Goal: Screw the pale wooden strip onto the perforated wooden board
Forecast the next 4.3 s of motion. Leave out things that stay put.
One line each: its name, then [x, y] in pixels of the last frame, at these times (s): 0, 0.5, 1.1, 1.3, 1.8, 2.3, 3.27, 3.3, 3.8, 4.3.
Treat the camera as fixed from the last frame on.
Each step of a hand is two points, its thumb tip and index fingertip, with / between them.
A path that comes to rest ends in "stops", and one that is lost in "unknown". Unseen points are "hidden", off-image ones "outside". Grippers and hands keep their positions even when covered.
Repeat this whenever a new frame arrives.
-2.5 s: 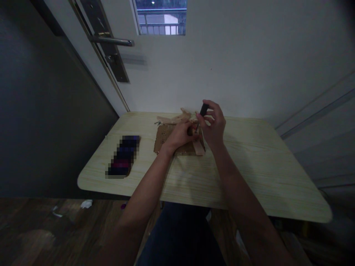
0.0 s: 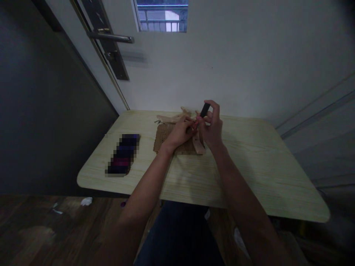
left hand: [195, 130]/[195, 130] [197, 133]/[197, 128] [198, 136]/[195, 128] stops
right hand: [198, 116]/[205, 102] [198, 117]/[206, 103] [199, 116]/[203, 99] [199, 116]/[202, 102] [199, 115]/[199, 106] [197, 116]/[202, 106] [200, 113]/[208, 107] [200, 113]/[207, 106] [197, 114]/[200, 105] [197, 115]/[198, 105]

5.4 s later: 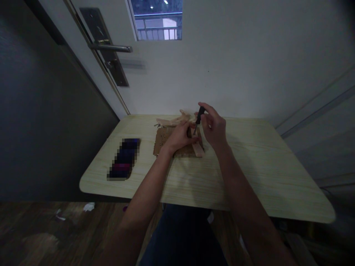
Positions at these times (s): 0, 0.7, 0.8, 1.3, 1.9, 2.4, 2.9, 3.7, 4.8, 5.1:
right hand: [201, 116]/[198, 105] [196, 116]/[197, 108] [195, 116]/[198, 108] [194, 116]/[194, 107] [196, 118]/[197, 108] [197, 117]/[200, 109] [196, 119]/[192, 106] [194, 118]/[195, 107] [197, 116]/[193, 109] [193, 117]/[192, 109]

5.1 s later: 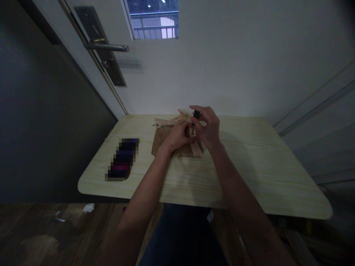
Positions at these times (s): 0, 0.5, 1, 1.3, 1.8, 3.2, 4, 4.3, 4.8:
right hand: [191, 116]/[190, 108] [196, 115]/[191, 105] [192, 117]/[192, 107] [199, 115]/[190, 106] [191, 116]/[189, 109] [195, 117]/[190, 109] [197, 117]/[195, 107] [192, 119]/[193, 112] [192, 117]/[191, 110]

